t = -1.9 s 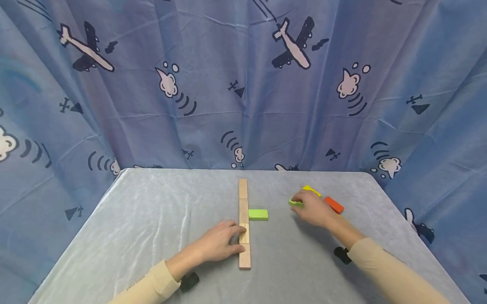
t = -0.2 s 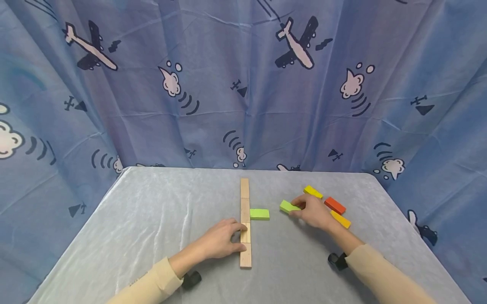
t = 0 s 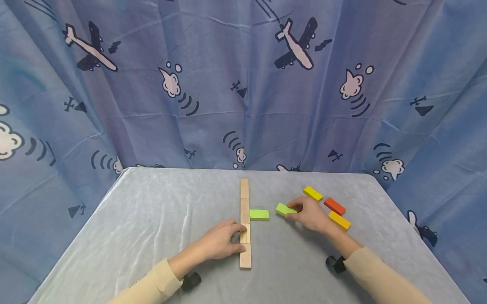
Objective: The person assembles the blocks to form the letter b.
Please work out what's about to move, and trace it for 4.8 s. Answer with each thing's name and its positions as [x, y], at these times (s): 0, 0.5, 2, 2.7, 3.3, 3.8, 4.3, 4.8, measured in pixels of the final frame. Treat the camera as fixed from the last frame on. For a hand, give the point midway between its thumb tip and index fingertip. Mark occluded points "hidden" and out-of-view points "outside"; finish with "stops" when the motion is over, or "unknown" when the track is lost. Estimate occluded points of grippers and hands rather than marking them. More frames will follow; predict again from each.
light green block: [286, 210] [281, 217] stops
orange block: [340, 220] [340, 220] hidden [338, 219] [334, 220] [328, 220] [312, 224] [300, 232]
right hand: [294, 211] [289, 219] [321, 220] [344, 217] [339, 221] [332, 220] [317, 225] [305, 233]

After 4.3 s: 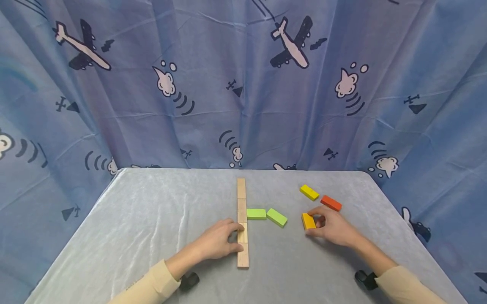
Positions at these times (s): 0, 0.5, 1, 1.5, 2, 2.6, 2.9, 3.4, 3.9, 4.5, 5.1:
orange block: [309, 222] [297, 231] [291, 235] stops
red block: [331, 203] [331, 203] [331, 203] [331, 203] [331, 203] [331, 203] [331, 201] [331, 202] [329, 203] [325, 210] [318, 219]
right hand: [314, 223] [301, 232] [296, 236] [296, 236] [312, 220] [330, 203] [333, 200] [338, 203] [333, 203] [329, 211] [321, 219]

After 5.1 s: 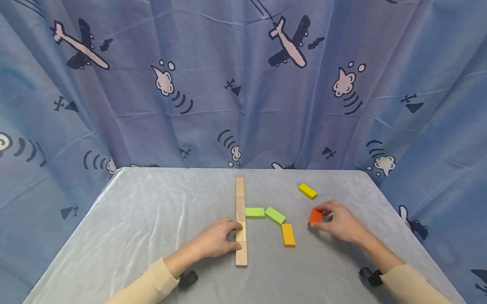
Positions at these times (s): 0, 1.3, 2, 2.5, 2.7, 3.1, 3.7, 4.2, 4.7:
red block: [316, 218] [292, 247] [287, 261] [282, 256] stops
right hand: [319, 217] [295, 247] [292, 263] [289, 261] [290, 259] [296, 245] [306, 215] [310, 198] [314, 189]

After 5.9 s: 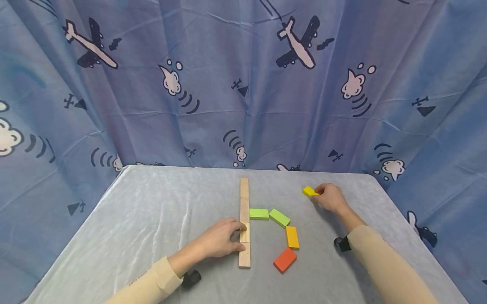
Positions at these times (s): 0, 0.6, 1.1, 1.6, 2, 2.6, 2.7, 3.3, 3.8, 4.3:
yellow block: [312, 193] [303, 201] [297, 208] [290, 216] [280, 227] [264, 250] [263, 253] [262, 260] stops
right hand: [321, 195] [313, 201] [306, 208] [299, 217] [288, 228] [272, 251] [271, 253] [270, 262] [270, 264] [272, 259]

